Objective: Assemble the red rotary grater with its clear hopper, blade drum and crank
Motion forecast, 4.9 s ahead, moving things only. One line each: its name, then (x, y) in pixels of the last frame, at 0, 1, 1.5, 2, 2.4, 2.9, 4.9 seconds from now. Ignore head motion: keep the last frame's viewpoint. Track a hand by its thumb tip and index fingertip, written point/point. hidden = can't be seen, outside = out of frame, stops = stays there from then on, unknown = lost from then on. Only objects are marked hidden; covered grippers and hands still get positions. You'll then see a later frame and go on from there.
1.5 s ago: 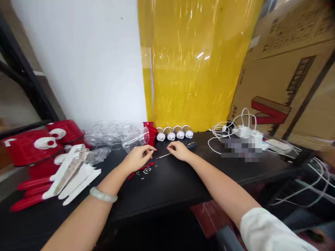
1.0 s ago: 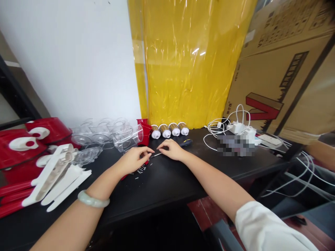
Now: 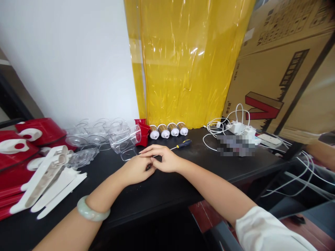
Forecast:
clear plastic hopper: (125, 139) (125, 139) (125, 139) (125, 139) (127, 140) (127, 140) (154, 143)
left hand: (153, 168)/(153, 171) (133, 144)/(136, 136) (116, 133)/(114, 125) (125, 138)/(122, 132) (125, 138)/(122, 137) (126, 138)/(124, 138) (151, 157)/(132, 131)
right hand: (152, 160)/(141, 159) (158, 149)/(153, 148) (157, 150)/(154, 151) (157, 152)/(154, 152) (157, 153)/(154, 153) (156, 154)/(154, 154) (152, 156)/(155, 137)

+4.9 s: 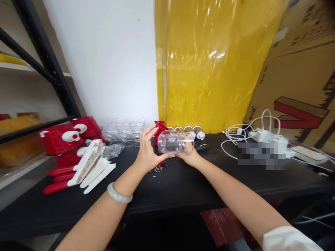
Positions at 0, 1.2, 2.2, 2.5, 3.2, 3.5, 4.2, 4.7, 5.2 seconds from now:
clear plastic hopper: (175, 142) (160, 139) (160, 142) (160, 142) (160, 142) (160, 142) (156, 135) (158, 138) (158, 140)
small clear plastic lid: hidden hidden hidden hidden hidden (116, 150) (146, 126) (141, 132) (151, 135)
left hand: (172, 155)/(158, 130) (165, 149)/(154, 142) (139, 132)/(134, 136) (116, 150)/(108, 148) (116, 158)/(117, 159) (114, 152)/(119, 152) (145, 121)/(145, 120) (140, 126)/(142, 128) (145, 134)/(151, 130)
right hand: (172, 155)/(174, 138) (175, 155)/(169, 152) (175, 159)/(171, 157) (175, 159)/(171, 158) (174, 159)/(171, 158) (174, 159)/(171, 158) (150, 136)/(151, 112) (154, 138)/(148, 122) (156, 142)/(150, 131)

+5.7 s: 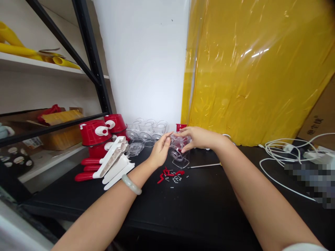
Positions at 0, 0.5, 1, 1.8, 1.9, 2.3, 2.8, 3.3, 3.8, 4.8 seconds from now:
black and yellow screwdriver: (217, 165) (217, 165) (217, 165) (217, 165) (217, 165) (217, 165) (227, 165) (233, 160) (229, 159) (222, 162)
left hand: (169, 138)/(173, 133) (170, 139)/(175, 135) (171, 140)/(175, 135) (175, 143)/(176, 136) (177, 144)/(177, 135) (179, 145)/(180, 139) (196, 172)/(196, 170) (189, 176)/(187, 176) (193, 176)/(193, 177) (202, 173)/(205, 175)
right hand: (182, 153)/(172, 137) (188, 150)/(177, 140) (189, 153)/(179, 139) (188, 149)/(182, 139) (188, 148)/(180, 134) (217, 157)/(213, 149) (226, 166)/(224, 162) (228, 162)/(227, 159) (227, 162)/(227, 160) (224, 166)/(223, 163)

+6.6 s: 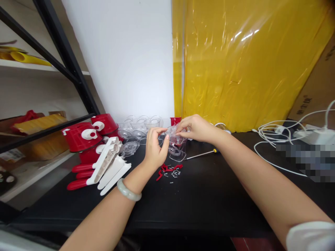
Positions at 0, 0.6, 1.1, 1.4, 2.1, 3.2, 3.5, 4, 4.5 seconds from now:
small clear plastic lid: (172, 135) (172, 134) (174, 135) (174, 134) (174, 134) (177, 136) (178, 136) (178, 139) (177, 141)
black and yellow screwdriver: (215, 151) (215, 151) (215, 151) (215, 151) (215, 151) (260, 111) (243, 124) (235, 127) (229, 129)
left hand: (167, 136)/(166, 131) (168, 137)/(167, 128) (182, 149)/(174, 130) (180, 147)/(173, 130) (179, 147)/(173, 130) (177, 149)/(172, 129) (177, 150)/(178, 132) (176, 151)/(185, 133) (177, 151)/(185, 137)

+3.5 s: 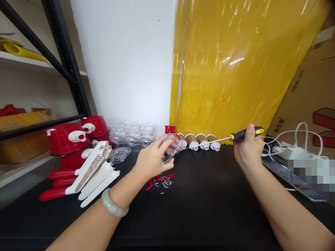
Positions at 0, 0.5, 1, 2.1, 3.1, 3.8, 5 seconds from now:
clear plastic hopper: (173, 147) (174, 150) (173, 152) (170, 158) stops
black and yellow screwdriver: (232, 137) (226, 139) (220, 141) (213, 143) stops
left hand: (170, 158)/(173, 140) (170, 159)/(179, 141) (170, 159)/(179, 146) (169, 152)/(173, 144) stops
right hand: (252, 124)/(247, 132) (242, 128)/(240, 136) (234, 128)/(234, 135) (230, 132)/(228, 137) (232, 133)/(230, 135) (228, 133)/(225, 137) (230, 132)/(225, 137)

